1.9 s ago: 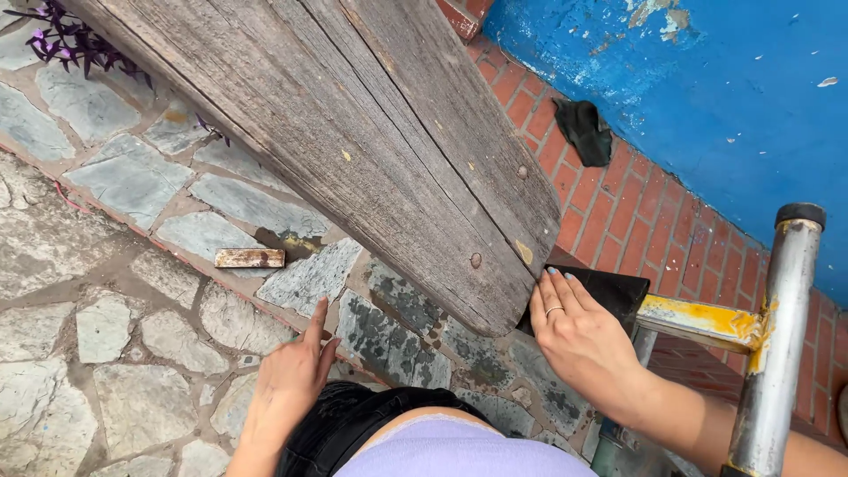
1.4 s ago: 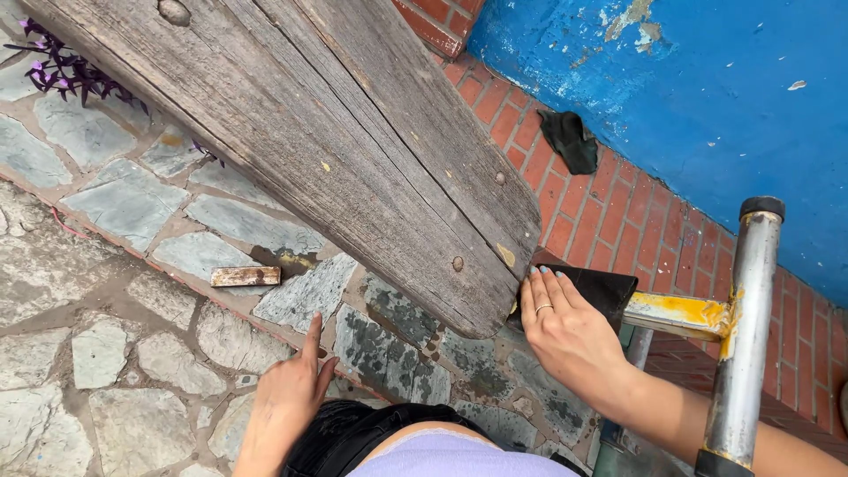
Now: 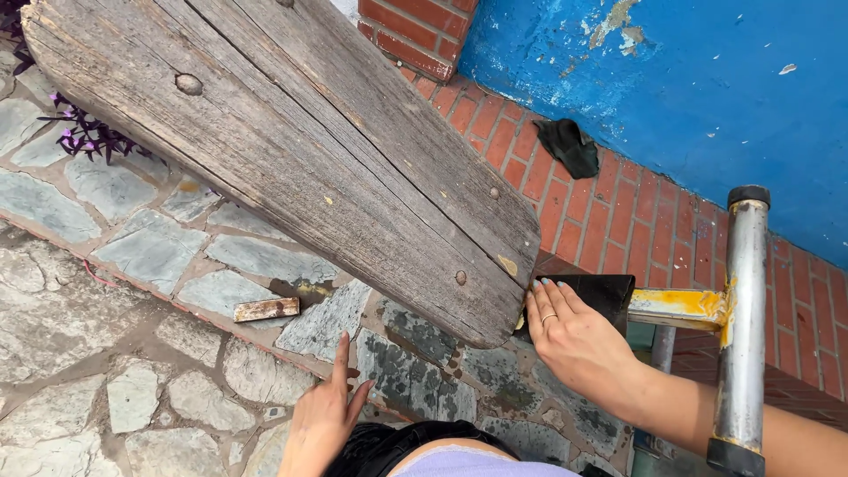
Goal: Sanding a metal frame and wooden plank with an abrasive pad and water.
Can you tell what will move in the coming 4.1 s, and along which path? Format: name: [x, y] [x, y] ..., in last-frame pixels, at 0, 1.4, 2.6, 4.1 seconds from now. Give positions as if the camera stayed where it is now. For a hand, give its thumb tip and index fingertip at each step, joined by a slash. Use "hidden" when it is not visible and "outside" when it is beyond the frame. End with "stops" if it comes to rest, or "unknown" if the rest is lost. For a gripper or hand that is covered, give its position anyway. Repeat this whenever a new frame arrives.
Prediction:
black sandpaper sheet: [588, 302] [620, 310] [593, 301] [608, 293]
left hand: [372, 384]/[342, 333] [378, 376]/[355, 334] [361, 395]/[337, 347] [334, 385]/[319, 338]
right hand: [542, 330]/[527, 291] [568, 341]/[545, 297] [542, 322]/[537, 279] [567, 321]/[551, 278]

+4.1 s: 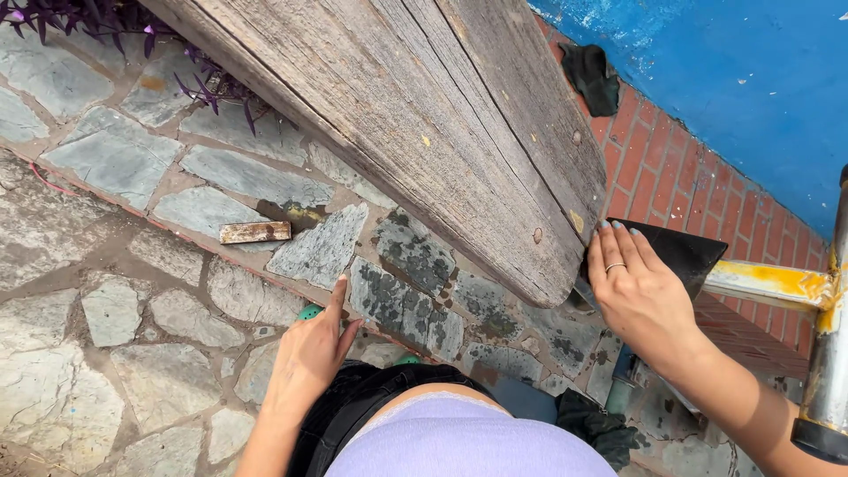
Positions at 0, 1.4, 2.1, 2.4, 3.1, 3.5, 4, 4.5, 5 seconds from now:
black sandpaper sheet: [662, 261] [640, 274] [655, 279] [647, 273] [642, 314] [610, 338] [609, 351] [640, 248] [639, 261]
left hand: [357, 324]/[339, 276] [358, 324]/[343, 277] [342, 334]/[326, 289] [350, 328]/[336, 283] [392, 323]/[383, 279] [595, 417]/[598, 335] [616, 381]/[596, 366] [651, 279]/[636, 224] [645, 275]/[617, 253]
right hand: [612, 284]/[601, 238] [596, 297]/[574, 261] [598, 297]/[597, 253] [595, 284]/[601, 238] [630, 349]/[634, 308] [662, 339]/[618, 313] [636, 354]/[620, 385] [686, 412]/[650, 369] [683, 430]/[643, 387]

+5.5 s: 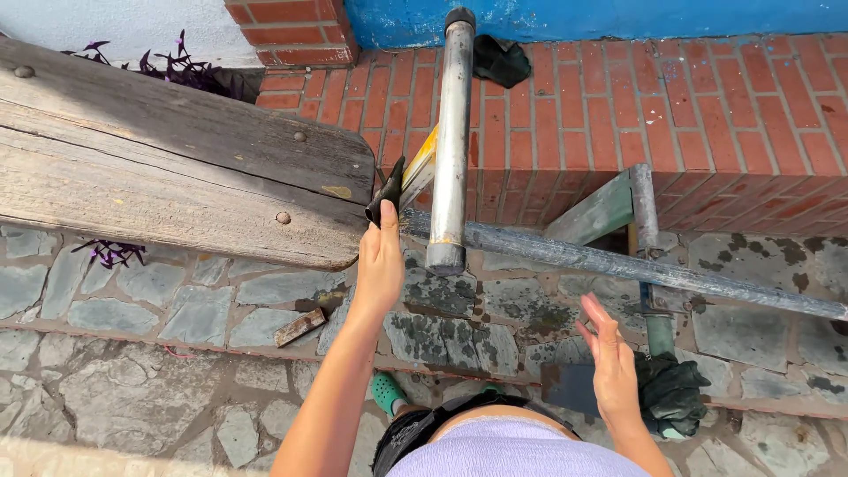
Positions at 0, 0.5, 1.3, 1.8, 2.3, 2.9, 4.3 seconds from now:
black sandpaper sheet: [387, 193] [387, 194] [392, 155] [398, 161] [379, 209] [372, 201] [373, 193]
left hand: [377, 200]/[393, 207] [374, 222]/[392, 221] [381, 202]/[399, 193] [385, 202]/[403, 198] [377, 219]/[397, 253] [374, 188]/[383, 218] [366, 190]/[361, 234]
right hand: [609, 321]/[582, 298] [607, 326]/[584, 303] [620, 342]/[596, 320] [617, 347]/[593, 326] [615, 347]/[594, 325] [635, 352]/[608, 327] [647, 347]/[620, 319]

